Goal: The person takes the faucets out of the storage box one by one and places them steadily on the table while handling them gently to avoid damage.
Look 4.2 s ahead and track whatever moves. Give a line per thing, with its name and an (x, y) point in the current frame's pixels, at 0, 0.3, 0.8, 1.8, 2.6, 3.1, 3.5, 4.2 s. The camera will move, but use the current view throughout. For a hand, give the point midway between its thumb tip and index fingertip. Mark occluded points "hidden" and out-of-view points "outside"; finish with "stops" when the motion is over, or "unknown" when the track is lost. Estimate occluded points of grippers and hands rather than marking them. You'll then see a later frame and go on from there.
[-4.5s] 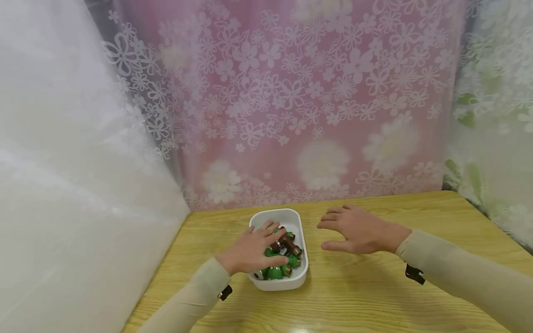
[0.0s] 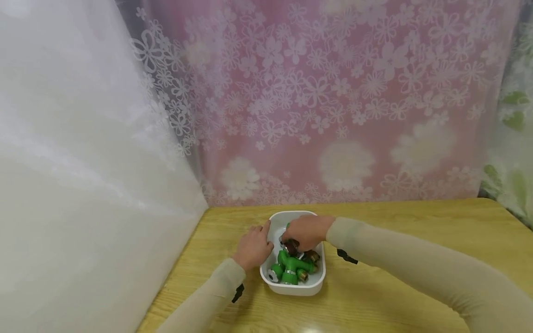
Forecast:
brown faucet: (301, 250) (300, 251) (299, 252) (303, 242) (335, 237) (350, 243) (352, 248) (349, 251)
right hand: (295, 248) (295, 249) (294, 249) (298, 238) (329, 233) (344, 238) (345, 243) (341, 245)

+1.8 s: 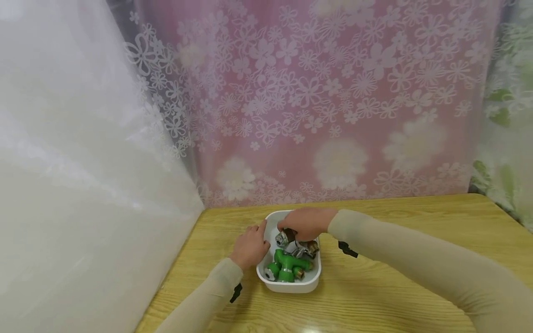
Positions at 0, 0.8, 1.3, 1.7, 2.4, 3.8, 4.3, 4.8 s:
brown faucet: (298, 239) (329, 233) (344, 239) (346, 244) (343, 247) (333, 246) (338, 252) (338, 252)
right hand: (294, 236) (324, 230) (339, 235) (340, 239) (336, 242) (327, 238) (327, 232) (314, 242)

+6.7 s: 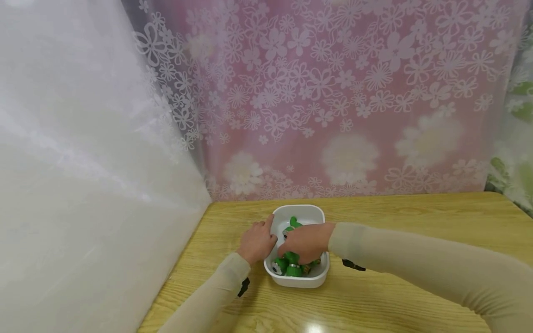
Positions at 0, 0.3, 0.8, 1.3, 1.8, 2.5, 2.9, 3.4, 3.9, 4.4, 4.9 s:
green faucet: (296, 262) (296, 262) (297, 262) (298, 257) (303, 241) (329, 231) (344, 229) (360, 228) (370, 233) (373, 238) (372, 239)
right hand: (295, 261) (297, 262) (299, 263) (300, 257) (302, 241) (329, 233) (344, 230) (360, 231) (368, 234) (372, 236) (371, 238)

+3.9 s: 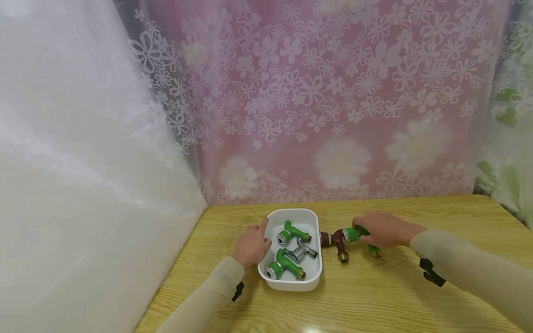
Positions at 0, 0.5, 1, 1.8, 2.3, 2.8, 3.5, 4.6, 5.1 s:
right hand: (360, 237) (364, 239) (363, 241) (360, 240) (359, 238) (346, 229) (312, 222) (288, 228) (289, 236)

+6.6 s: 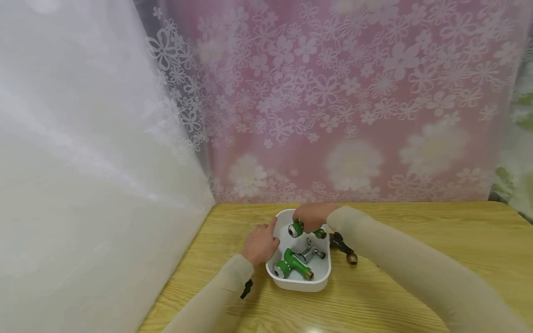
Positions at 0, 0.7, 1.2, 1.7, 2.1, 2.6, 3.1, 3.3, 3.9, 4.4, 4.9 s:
green faucet: (306, 229) (331, 229) (353, 230) (376, 231) (393, 235) (407, 241) (406, 245) (405, 245) (406, 246) (399, 240) (399, 240)
right hand: (307, 229) (330, 231) (350, 230) (372, 231) (388, 235) (401, 240) (401, 242) (399, 242) (399, 242) (386, 236) (354, 237)

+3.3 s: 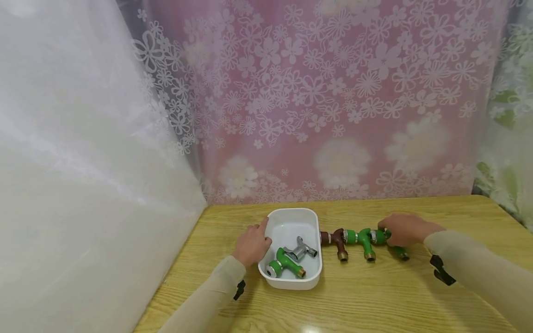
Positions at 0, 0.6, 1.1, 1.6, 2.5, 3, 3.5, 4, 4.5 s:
right hand: (388, 237) (388, 237) (374, 232) (344, 234) (298, 243) (295, 250) (300, 254) stops

